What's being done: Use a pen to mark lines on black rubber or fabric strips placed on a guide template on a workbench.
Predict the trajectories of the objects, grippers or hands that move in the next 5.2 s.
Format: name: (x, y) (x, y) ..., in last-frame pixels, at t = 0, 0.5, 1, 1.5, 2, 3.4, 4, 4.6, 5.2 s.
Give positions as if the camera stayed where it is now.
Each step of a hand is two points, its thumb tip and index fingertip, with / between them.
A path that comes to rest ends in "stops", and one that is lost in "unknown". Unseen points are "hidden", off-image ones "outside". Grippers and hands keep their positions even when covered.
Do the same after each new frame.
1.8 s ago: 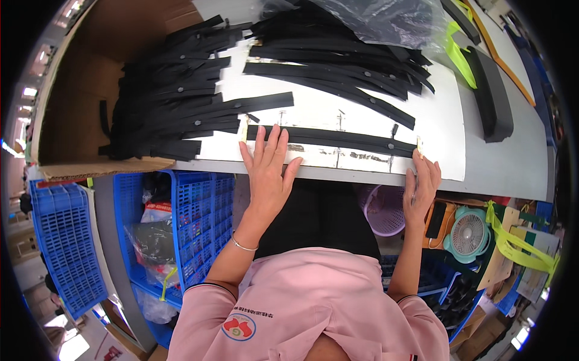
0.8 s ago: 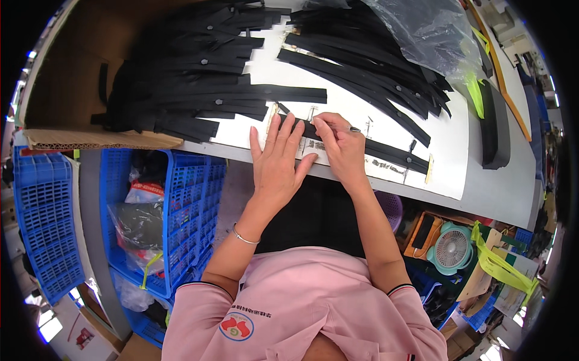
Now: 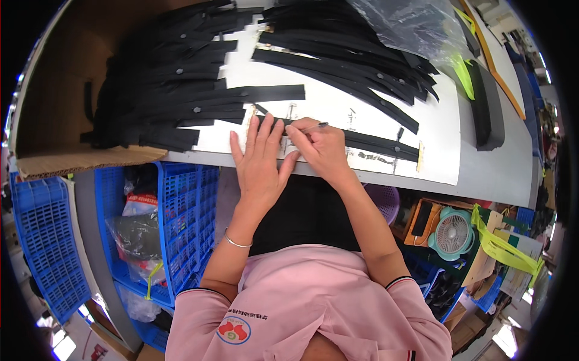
pen: (308, 129) (376, 132) (372, 133) (373, 139) (423, 145) (407, 147) (403, 134) (431, 189) hidden
left hand: (293, 154)/(279, 124) (292, 154)/(278, 124) (337, 167)/(333, 138) (334, 165)/(331, 137) (350, 161)/(352, 133) (381, 151)/(383, 145) (382, 146)/(383, 139) (348, 164)/(351, 145) (218, 241)/(220, 241)
right hand: (292, 130)/(292, 132) (360, 125)/(355, 130) (355, 127)/(351, 130) (359, 137)/(355, 141) (412, 136)/(403, 139) (400, 136)/(393, 140) (394, 135)/(389, 138) (425, 175)/(423, 165) (351, 232)/(347, 235)

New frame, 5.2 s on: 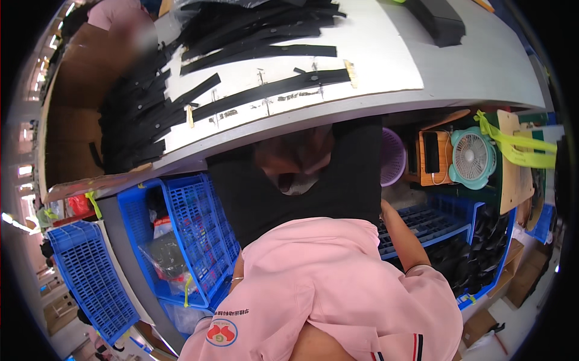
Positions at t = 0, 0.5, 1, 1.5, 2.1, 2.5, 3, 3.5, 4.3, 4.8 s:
pen: hidden hidden hidden (374, 131) (331, 67) (336, 122) (355, 119) (362, 108) (243, 92) (242, 97)
black zipper strip: (165, 110) (165, 110) (165, 110) (165, 110) (219, 111) (262, 98) (264, 89) stops
left hand: (242, 239)/(246, 240) (258, 237)/(262, 238) (247, 227)/(253, 229) (196, 119)/(191, 107) (253, 100)/(252, 91) (293, 112)/(289, 88) (245, 129)/(223, 106) (240, 135)/(222, 114) stops
right hand: (366, 193)/(363, 198) (385, 221)/(383, 224) (378, 193)/(376, 194) (363, 118)/(367, 105) (314, 63)/(314, 46) (323, 112)/(326, 91) (348, 103)/(346, 87) (354, 95)/(348, 81) (227, 98)/(232, 98) (226, 103)/(232, 105)

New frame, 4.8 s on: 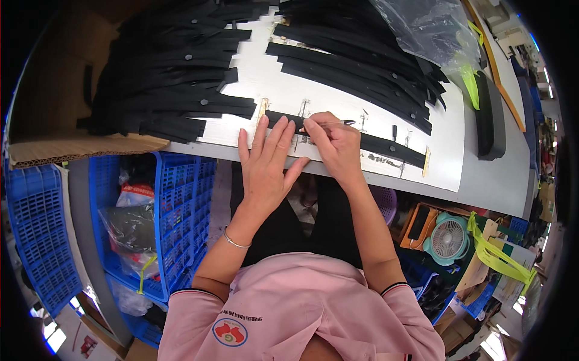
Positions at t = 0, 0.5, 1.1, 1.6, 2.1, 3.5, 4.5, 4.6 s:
pen: (328, 125) (329, 128) (382, 134) (377, 140) (405, 151) (414, 152) (432, 157) (436, 160)
left hand: (303, 160)/(291, 126) (299, 160)/(289, 127) (310, 164)/(301, 124) (343, 167)/(344, 139) (338, 165)/(340, 139) unknown
right hand: (309, 121)/(309, 124) (312, 130)/(310, 131) (366, 128)/(364, 131) (364, 132)/(361, 135) (391, 141)/(383, 145) (405, 146)/(402, 151) (425, 146)/(419, 146) (422, 146)/(416, 146)

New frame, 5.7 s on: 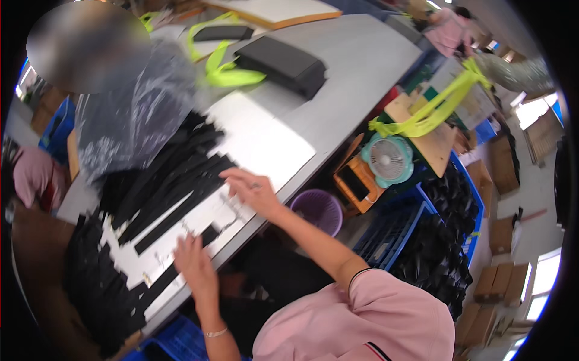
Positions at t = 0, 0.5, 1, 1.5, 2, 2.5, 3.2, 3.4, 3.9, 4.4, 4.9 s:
pen: (246, 183) (252, 225) (280, 204) (248, 216) (177, 243) (179, 248) (210, 210) (211, 210) (210, 215) (210, 221) (248, 179)
black zipper strip: (172, 272) (190, 252) (200, 238) stops
left hand: (203, 251)/(195, 237) (235, 242)/(212, 222) (199, 274)/(170, 263) (199, 273)/(171, 261) (200, 271)/(164, 264) (200, 271)/(164, 264) (199, 273)/(163, 265) (205, 271)/(164, 261) (228, 256)/(199, 242) (225, 256)/(199, 242) (224, 250)/(203, 238)
right hand: (232, 181)/(224, 177) (242, 227)/(236, 212) (265, 198)/(258, 188) (228, 215)/(216, 207) (169, 253)/(171, 251) (171, 257)/(175, 257) (197, 217)/(200, 220) (199, 216)/(202, 219) (198, 221)/(204, 224) (202, 228)/(206, 231) (236, 183)/(236, 190)

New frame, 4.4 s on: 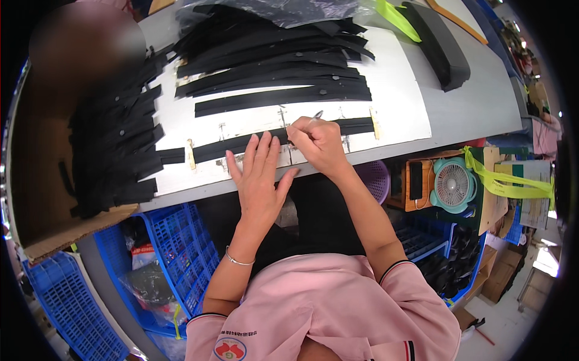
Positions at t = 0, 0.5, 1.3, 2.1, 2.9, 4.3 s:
pen: (306, 127) (366, 113) (358, 119) (382, 119) (379, 112) (380, 153)
black zipper strip: (282, 96) (282, 96) (282, 96) (276, 106) (282, 104) (282, 104)
black zipper strip: (282, 136) (282, 136) (282, 136) (285, 101) stops
black zipper strip: (128, 165) (128, 165) (128, 165) (128, 165) (126, 171) (287, 136)
left hand: (293, 171)/(275, 142) (298, 165)/(284, 140) (333, 134)/(333, 129) (319, 119)/(311, 97) (170, 153)/(164, 150) (288, 164)/(284, 137)
right hand: (293, 129)/(292, 135) (352, 109)/(346, 114) (346, 115)/(343, 121) (369, 112)/(361, 115) (367, 104)/(358, 101) (370, 137)/(369, 123)

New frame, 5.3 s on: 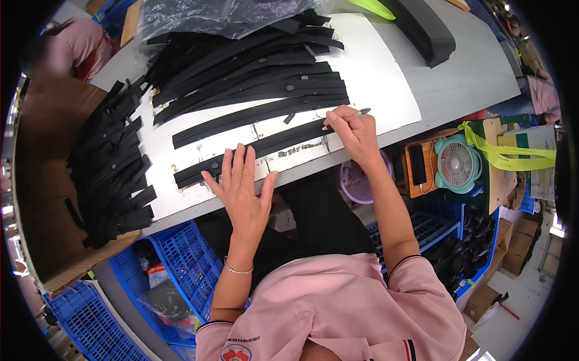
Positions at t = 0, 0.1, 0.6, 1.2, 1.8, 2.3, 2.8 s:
pen: (346, 119) (343, 120) (344, 121) (282, 126) (283, 133) (295, 129) (226, 139)
right hand: (327, 115)/(327, 122) (326, 118)/(327, 125) (318, 118)/(317, 129) (263, 129)/(268, 135) (266, 139)/(271, 145) (275, 129)/(275, 140) (207, 147)/(212, 150)

